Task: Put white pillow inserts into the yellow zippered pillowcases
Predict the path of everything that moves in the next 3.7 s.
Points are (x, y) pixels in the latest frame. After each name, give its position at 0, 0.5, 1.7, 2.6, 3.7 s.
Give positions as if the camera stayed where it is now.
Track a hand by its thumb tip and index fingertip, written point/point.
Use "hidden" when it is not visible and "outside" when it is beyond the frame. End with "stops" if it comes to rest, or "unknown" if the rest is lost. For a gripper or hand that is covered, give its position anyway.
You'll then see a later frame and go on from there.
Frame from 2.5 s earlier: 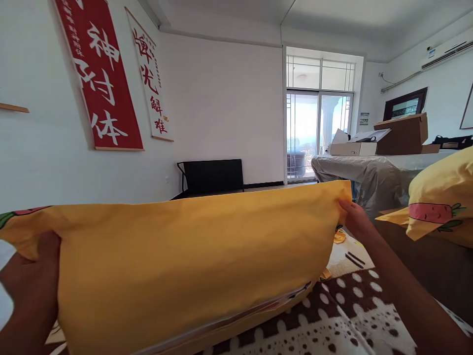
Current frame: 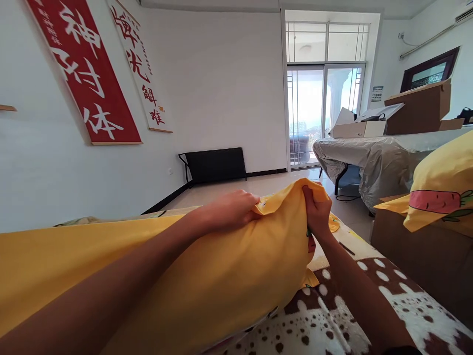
yellow zippered pillowcase: (177, 281) (197, 259) (188, 231) (180, 269) (144, 268)
left hand: (261, 213)/(250, 220) (259, 190)/(241, 203) (251, 119)/(223, 125) (254, 195)/(245, 175) (235, 283)/(242, 279)
right hand: (305, 187)/(302, 191) (299, 209)/(295, 214) (292, 243)/(288, 244) (283, 248)/(275, 240) (276, 243)/(272, 230)

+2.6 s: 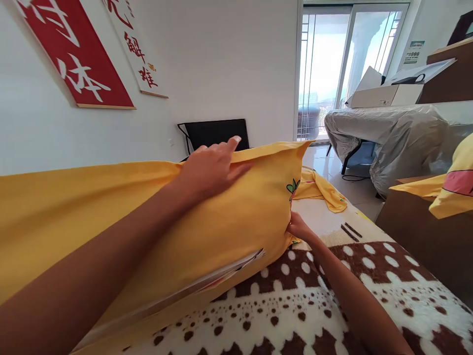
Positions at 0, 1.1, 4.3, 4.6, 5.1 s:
yellow zippered pillowcase: (159, 247) (120, 242) (104, 236) (111, 259) (127, 256)
white pillow insert: hidden hidden (163, 312) (174, 306) (187, 297)
left hand: (249, 166)/(239, 139) (227, 260)/(236, 256) (161, 133)/(129, 155) (207, 155)/(168, 165) (199, 163)/(191, 158)
right hand: (282, 227)/(274, 218) (275, 221)/(271, 207) unknown

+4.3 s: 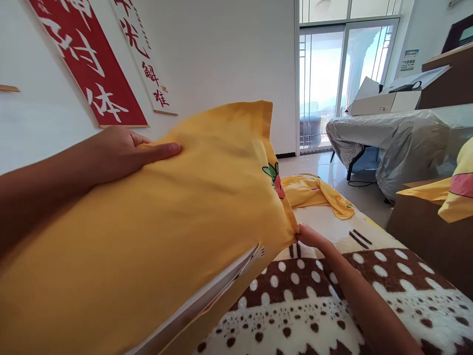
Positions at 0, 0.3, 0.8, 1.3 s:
yellow zippered pillowcase: (140, 242) (145, 262) (154, 261) (141, 264)
white pillow insert: (188, 311) (197, 307) (205, 301) hidden
left hand: (186, 152)/(158, 171) (222, 168)/(189, 178) (214, 175)/(206, 170) (249, 281)/(256, 278)

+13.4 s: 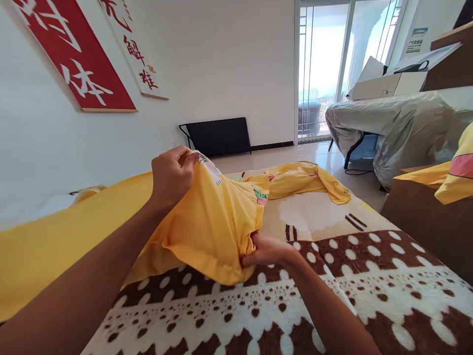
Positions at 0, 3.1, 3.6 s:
yellow zippered pillowcase: (174, 227) (204, 266) (201, 263)
right hand: (242, 267)/(236, 254) (293, 229)/(294, 232) (271, 230)/(271, 237)

